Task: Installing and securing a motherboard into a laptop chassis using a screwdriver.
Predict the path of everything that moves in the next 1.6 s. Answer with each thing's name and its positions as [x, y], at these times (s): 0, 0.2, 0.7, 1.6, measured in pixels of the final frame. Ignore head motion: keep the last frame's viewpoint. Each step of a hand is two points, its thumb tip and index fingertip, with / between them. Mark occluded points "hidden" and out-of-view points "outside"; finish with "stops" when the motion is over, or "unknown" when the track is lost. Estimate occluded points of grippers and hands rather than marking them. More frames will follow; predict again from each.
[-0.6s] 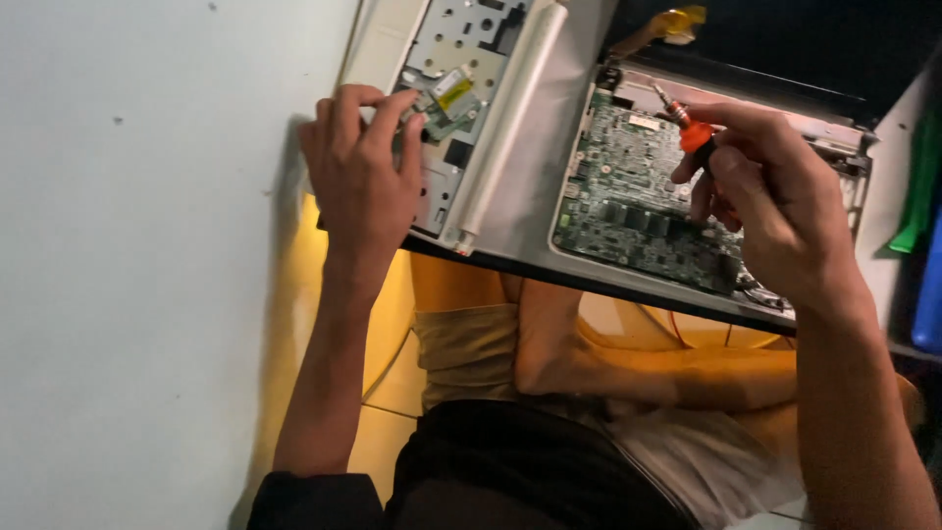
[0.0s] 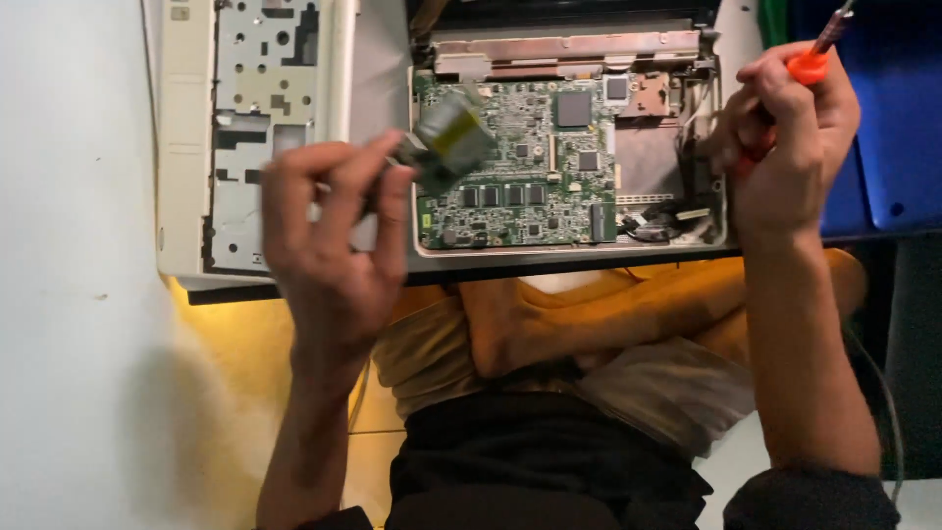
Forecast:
small green circuit board with yellow label: [445, 144] [633, 144] [665, 98] [596, 76]
orange and black screwdriver: [802, 72] [838, 97] [770, 98] [772, 91]
left hand: [403, 168]/[389, 135] [582, 155]/[580, 115] [640, 147]/[634, 106] [569, 119]/[562, 90]
right hand: [766, 74]/[753, 85] [794, 86]/[786, 95] [714, 103]/[719, 86] [731, 106]/[748, 71]

